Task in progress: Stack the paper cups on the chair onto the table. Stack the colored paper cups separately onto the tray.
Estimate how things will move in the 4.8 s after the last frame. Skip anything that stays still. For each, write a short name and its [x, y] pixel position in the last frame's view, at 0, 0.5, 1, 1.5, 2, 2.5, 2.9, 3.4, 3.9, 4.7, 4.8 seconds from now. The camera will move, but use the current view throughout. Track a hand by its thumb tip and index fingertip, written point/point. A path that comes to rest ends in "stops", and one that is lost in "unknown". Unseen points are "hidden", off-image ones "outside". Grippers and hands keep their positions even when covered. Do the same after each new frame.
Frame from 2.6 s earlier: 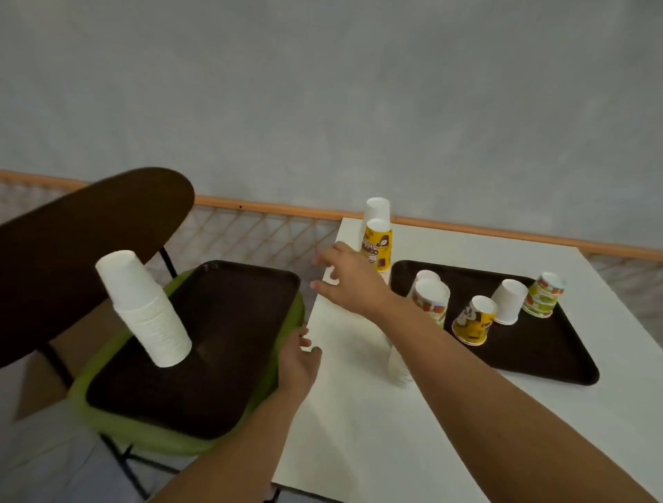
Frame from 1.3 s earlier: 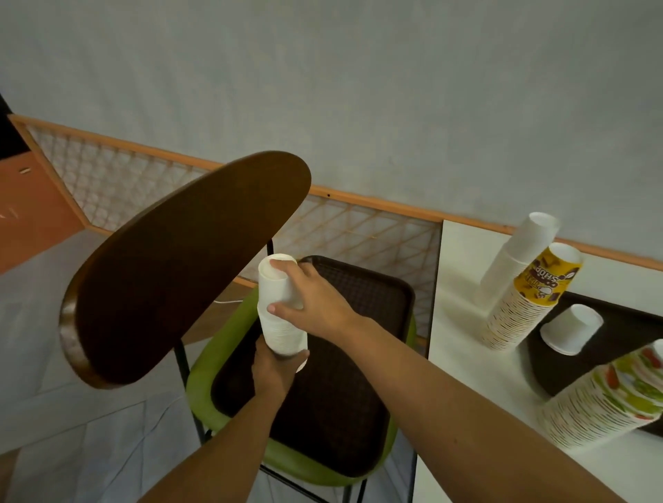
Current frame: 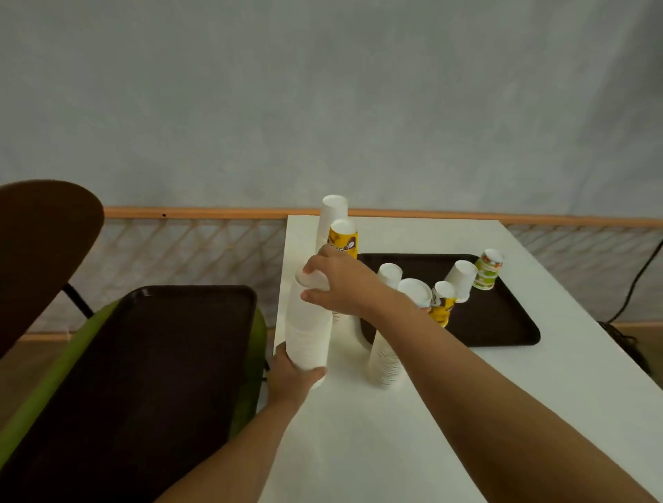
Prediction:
stack of white paper cups: [309, 327] [336, 302] stops
stack of fruit-patterned paper cups: [394, 344] [394, 344] [394, 344] [400, 337] [411, 330] [473, 318] [536, 324] [532, 292] [522, 279] [491, 275] [489, 273]
small bunch of fruit-patterned cups: hidden hidden hidden hidden hidden hidden hidden hidden [592, 220] [623, 176] [615, 178]
left hand: [329, 370]/[293, 340] [346, 343]/[309, 322] [340, 362]/[330, 353] [412, 393]/[373, 354] [423, 384]/[388, 348] [484, 380]/[453, 341] [553, 384]/[513, 343] [547, 350]/[511, 310] [528, 333]/[502, 297] [526, 313]/[488, 285] [525, 310]/[487, 284]
right hand: [300, 291]/[303, 263] [341, 278]/[338, 253] [367, 257]/[362, 235] [392, 306]/[400, 259] [413, 310]/[419, 278] [485, 307]/[486, 271] [553, 299]/[545, 271] [545, 250]/[541, 233] [536, 228]/[540, 209] [570, 173]/[566, 176] [567, 176]/[559, 177]

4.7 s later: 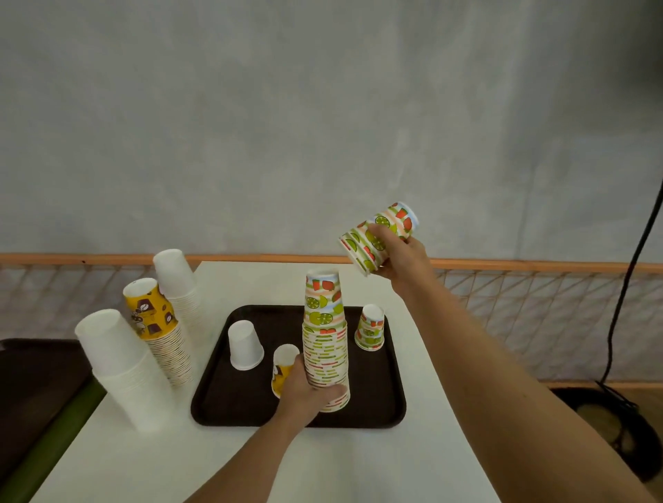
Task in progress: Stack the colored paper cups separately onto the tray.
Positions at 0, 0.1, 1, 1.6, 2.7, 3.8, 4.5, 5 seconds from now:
stack of fruit-patterned paper cups: [325, 340] [325, 337] [322, 316] [325, 311] [342, 318] [322, 322] [333, 312] [336, 311]
small bunch of fruit-patterned cups: [378, 239] [387, 239] [379, 301] [378, 320] [378, 320] hidden hidden hidden
small bunch of fruit-patterned cups: hidden hidden hidden hidden [347, 260] [375, 315] [383, 314] [383, 314]
left hand: [347, 391]/[321, 352] [349, 387]/[322, 350] [352, 355]/[321, 329] [355, 351]/[322, 325] [365, 363]/[333, 334] [351, 359]/[320, 331] [361, 347]/[330, 321] [361, 348]/[331, 321]
right hand: [369, 230]/[376, 231] [376, 232]/[383, 231] [364, 306]/[379, 292] [365, 268]/[380, 250] [339, 269]/[338, 253] [364, 305]/[382, 283] [337, 284]/[335, 264] [334, 293]/[329, 272]

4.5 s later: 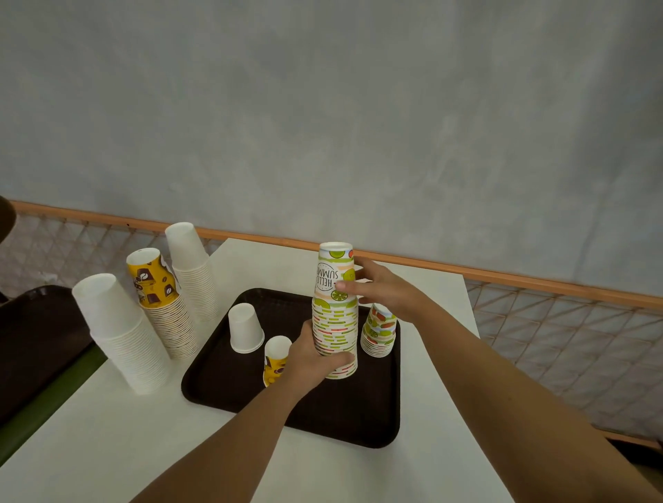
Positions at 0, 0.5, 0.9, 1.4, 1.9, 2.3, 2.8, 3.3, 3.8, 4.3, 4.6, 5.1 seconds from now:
stack of fruit-patterned paper cups: [336, 310] [337, 310] [335, 321] [333, 326] [329, 316] [328, 313] [338, 312] [340, 314] [338, 326] [330, 318] [330, 317] [336, 316]
small bunch of fruit-patterned cups: hidden hidden [338, 264] [369, 214] [394, 273] [383, 316] [383, 316] [383, 316] [383, 316] hidden hidden hidden
small bunch of fruit-patterned cups: hidden hidden hidden hidden hidden hidden hidden [343, 284] [370, 228] [392, 273] [388, 300] [386, 307]
right hand: [333, 282]/[340, 260] [328, 291]/[330, 267] [327, 272]/[332, 250] [357, 226]/[367, 205] [376, 280]/[398, 264] [375, 296]/[400, 277] [344, 267]/[347, 252] [333, 289]/[334, 268] [360, 238]/[365, 217] [378, 281]/[396, 262] [378, 297]/[399, 271] [369, 254]/[383, 232]

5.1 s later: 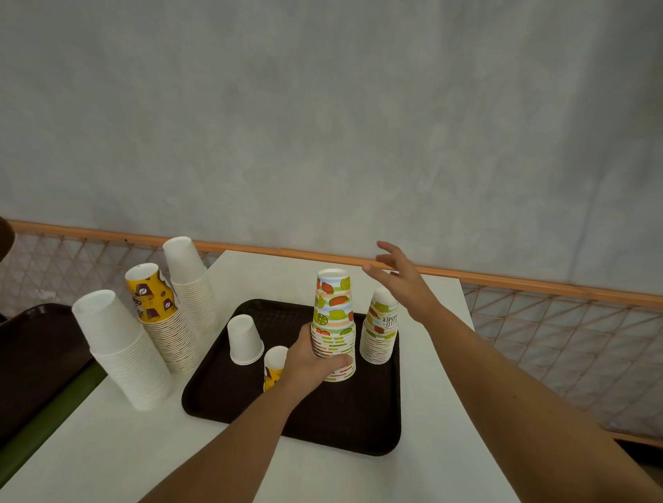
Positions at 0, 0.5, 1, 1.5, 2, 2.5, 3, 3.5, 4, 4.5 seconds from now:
small bunch of fruit-patterned cups: hidden hidden [341, 307] [355, 258] [392, 268] [382, 315] [382, 315] [382, 315] [382, 315] hidden
small bunch of fruit-patterned cups: hidden hidden hidden hidden hidden hidden hidden [341, 300] [354, 258] [393, 268]
right hand: [364, 262]/[376, 240] [332, 314]/[342, 277] [334, 322]/[335, 298] [345, 273]/[349, 253] [375, 282]/[395, 265] [375, 297]/[403, 272] [338, 298]/[350, 265] [333, 308]/[337, 290] [347, 264]/[352, 253] [380, 277]/[399, 265]

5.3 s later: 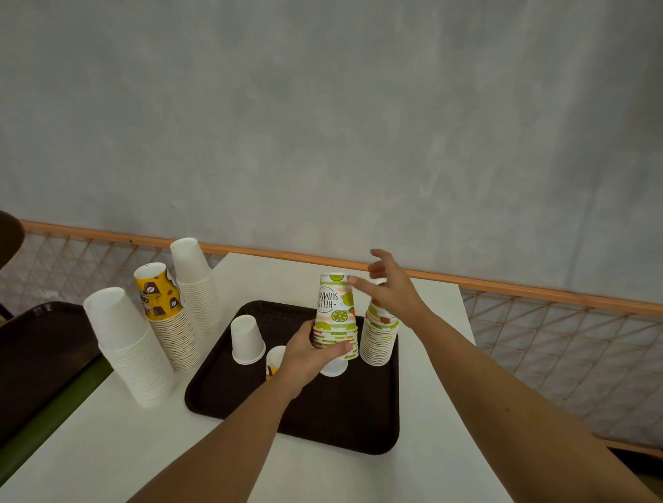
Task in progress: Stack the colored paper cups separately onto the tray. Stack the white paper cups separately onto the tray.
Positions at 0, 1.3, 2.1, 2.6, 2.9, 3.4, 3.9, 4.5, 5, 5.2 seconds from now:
stack of fruit-patterned paper cups: [336, 316] [344, 320] [352, 288] [385, 239] [398, 242] [383, 305] stops
small bunch of fruit-patterned cups: hidden [397, 247] [392, 290] [392, 290] [392, 290] hidden hidden hidden hidden hidden
left hand: [351, 344]/[333, 322] [360, 342]/[344, 323] [367, 306]/[354, 293] [396, 258]/[388, 241] [409, 264]/[396, 241] [400, 286]/[374, 250] [346, 253]/[342, 247] [187, 254]/[183, 252] [21, 298]/[36, 294] [68, 353]/[67, 325]
right hand: [348, 278]/[369, 249] [381, 255]/[403, 240] [384, 261]/[399, 242] [380, 245]/[386, 231] [392, 249]/[403, 228] [383, 267]/[396, 244] [384, 227]/[384, 226] [241, 235]/[243, 238] [84, 288]/[93, 267] [81, 316]/[93, 288]

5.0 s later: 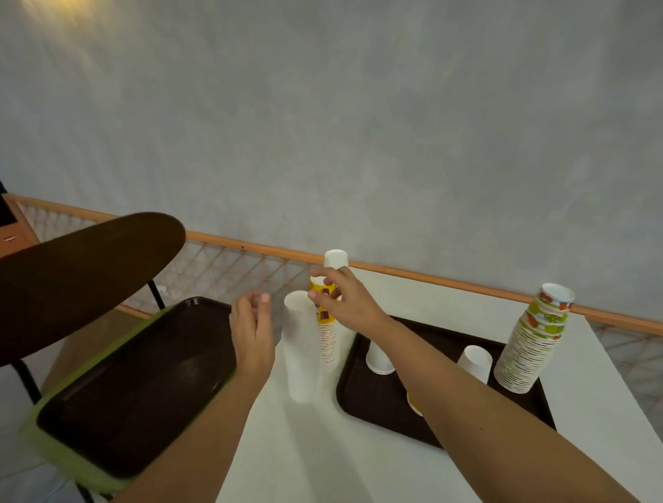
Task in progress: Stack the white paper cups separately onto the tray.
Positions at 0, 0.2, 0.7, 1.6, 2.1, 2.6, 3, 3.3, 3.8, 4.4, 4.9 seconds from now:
stack of white paper cups: [301, 347] [301, 347] [301, 347] [316, 364] [360, 362] [457, 382] [466, 372] [450, 362] [436, 357] [415, 357] [407, 345]
small bunch of white paper cups: hidden hidden hidden hidden hidden hidden [493, 320] [482, 290] [461, 280] [503, 258] [485, 336]
left hand: [265, 295]/[264, 292] [271, 345]/[263, 320] [315, 390]/[287, 356] [329, 408]/[306, 378] [378, 412]/[345, 376] [490, 449]/[440, 401] [494, 441]/[447, 394] [471, 425]/[433, 383] [456, 408]/[418, 369] [445, 399]/[407, 365] [441, 388]/[405, 353]
right hand: [310, 290]/[308, 273] [295, 314]/[296, 290] [306, 326]/[309, 308] [313, 326]/[327, 315] [362, 327]/[386, 284] [466, 352]/[475, 318] [481, 323]/[491, 299] [468, 291]/[482, 273] [446, 282]/[464, 259] [490, 255]/[517, 236] [472, 337]/[496, 316]

